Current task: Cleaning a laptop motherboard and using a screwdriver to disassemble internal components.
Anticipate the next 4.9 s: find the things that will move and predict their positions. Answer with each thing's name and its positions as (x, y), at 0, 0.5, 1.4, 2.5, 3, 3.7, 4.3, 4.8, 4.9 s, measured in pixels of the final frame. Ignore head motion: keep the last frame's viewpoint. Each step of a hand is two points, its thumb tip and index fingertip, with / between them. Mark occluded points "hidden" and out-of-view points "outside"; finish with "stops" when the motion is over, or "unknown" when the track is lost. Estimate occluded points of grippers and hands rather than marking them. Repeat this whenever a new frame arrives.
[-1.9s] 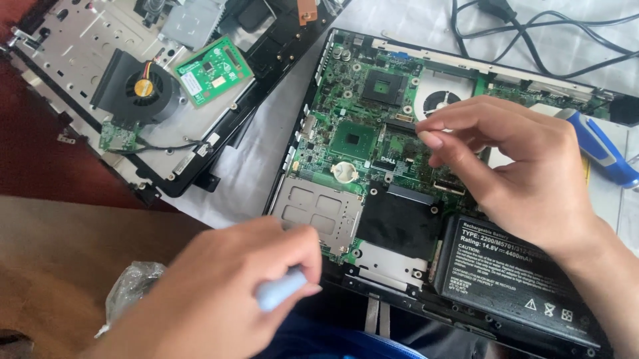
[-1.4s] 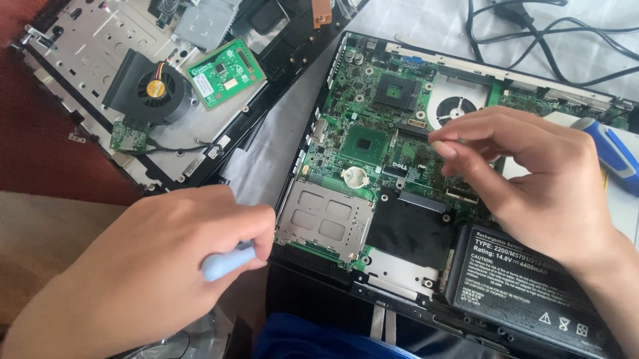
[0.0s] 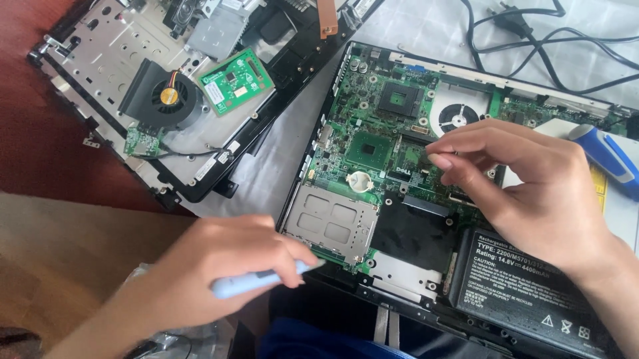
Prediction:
small light blue cleaning brush: (265, 278) (267, 271) (306, 310) (298, 293) (258, 278) (272, 273) (302, 276) (277, 251) (290, 259)
left hand: (289, 276)/(290, 283) (293, 278)/(291, 284) (332, 298)/(335, 300) (297, 282)/(313, 292) (290, 282)/(279, 277) (273, 262)/(271, 273) (328, 291)/(316, 281) (303, 268)/(297, 255) (320, 274)/(312, 260)
right hand: (441, 164)/(433, 156) (437, 168)/(431, 157) (434, 172)/(428, 160) (432, 176)/(423, 164) (433, 177)/(424, 166) (432, 179)/(423, 168) stops

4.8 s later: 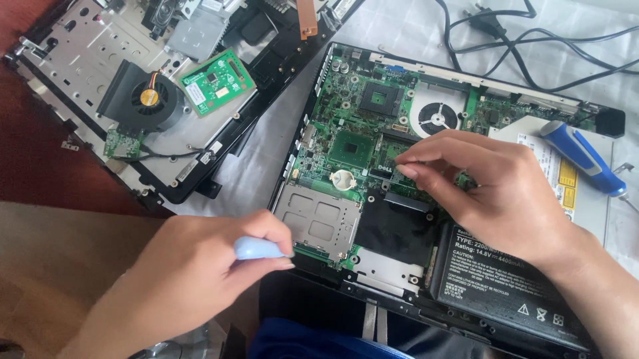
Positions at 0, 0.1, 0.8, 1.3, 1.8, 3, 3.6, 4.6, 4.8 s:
small light blue cleaning brush: (262, 249) (274, 257) (253, 142) (323, 83) (305, 84) (285, 121) (303, 145) (293, 163) (285, 158)
left hand: (287, 266)/(281, 252) (304, 271)/(296, 257) (314, 159)/(314, 142) (327, 107)/(332, 103) (303, 104)/(299, 108) (289, 147)/(288, 157) (288, 142)/(302, 155) (279, 169)/(285, 176) (274, 159)/(280, 177)

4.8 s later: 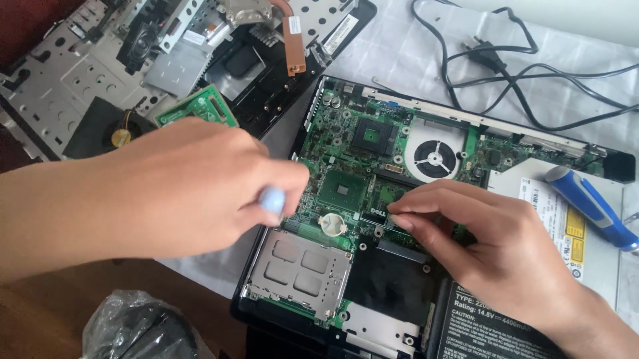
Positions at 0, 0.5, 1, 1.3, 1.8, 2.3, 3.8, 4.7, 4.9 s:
small light blue cleaning brush: (273, 201) (269, 212) (261, 193) (275, 179) (295, 119) (330, 80) (350, 50) (349, 62) (351, 55)
left hand: (260, 203)/(267, 222) (261, 205)/(272, 213) (264, 205)/(264, 211) (268, 184)/(274, 198) (301, 147)/(297, 148) (322, 97)/(329, 94) (335, 83)/(340, 83) (337, 80)/(340, 87) (341, 82)/(346, 86)
right hand: (406, 228)/(396, 216) (417, 227)/(408, 203) (417, 260)/(395, 223) (450, 211)/(439, 189) (454, 211)/(441, 192) (451, 210)/(440, 190) (449, 211)/(439, 193) stops

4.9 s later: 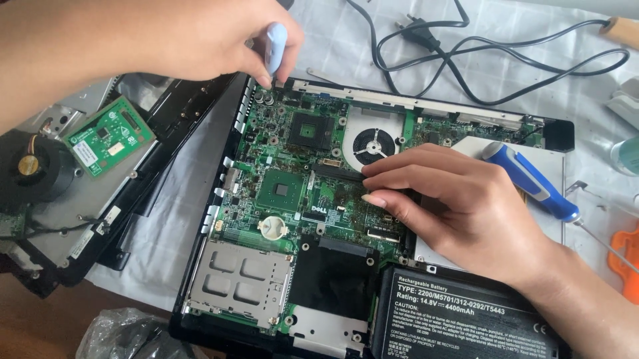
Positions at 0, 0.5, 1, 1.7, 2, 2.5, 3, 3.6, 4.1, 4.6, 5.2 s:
small light blue cleaning brush: (275, 50) (279, 35) (270, 62) (275, 138) (279, 135) (308, 156) (321, 148) (346, 170) (361, 164) (330, 152) (339, 174)
left hand: (270, 79)/(275, 82) (295, 77)/(291, 74) (285, 89)/(282, 86) (276, 84)/(284, 110) (284, 97)/(298, 103) (311, 131)/(326, 129) (319, 95)/(351, 107) (374, 116)/(379, 124) (392, 112)/(393, 125) (359, 99)/(358, 120) (363, 111)/(374, 126)
right hand: (374, 205)/(366, 190) (373, 207)/(366, 190) (376, 207)/(367, 191) (377, 207)/(369, 194) (377, 207)/(369, 192) (417, 149)/(417, 108) (491, 109)/(502, 65) (517, 103)/(524, 60) (513, 106)/(509, 64) (509, 106)/(501, 69) (507, 107)/(493, 75)

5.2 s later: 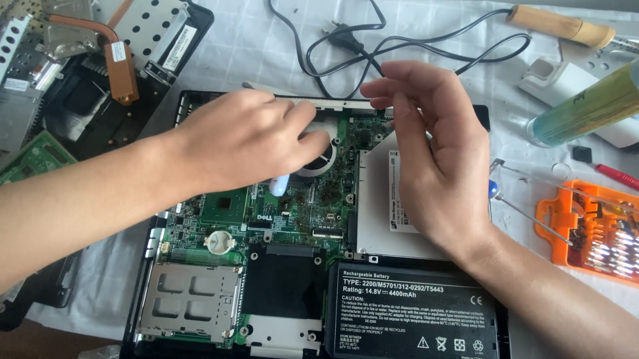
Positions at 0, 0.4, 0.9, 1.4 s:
small light blue cleaning brush: (282, 179) (300, 182) (317, 172) (313, 181)
left hand: (296, 116)/(308, 130) (319, 124)/(319, 142) (346, 123)/(340, 132) (352, 130)/(338, 141)
right hand: (405, 101)/(388, 73) (442, 82)/(430, 54) (475, 72)/(475, 39) (467, 75)/(466, 43)

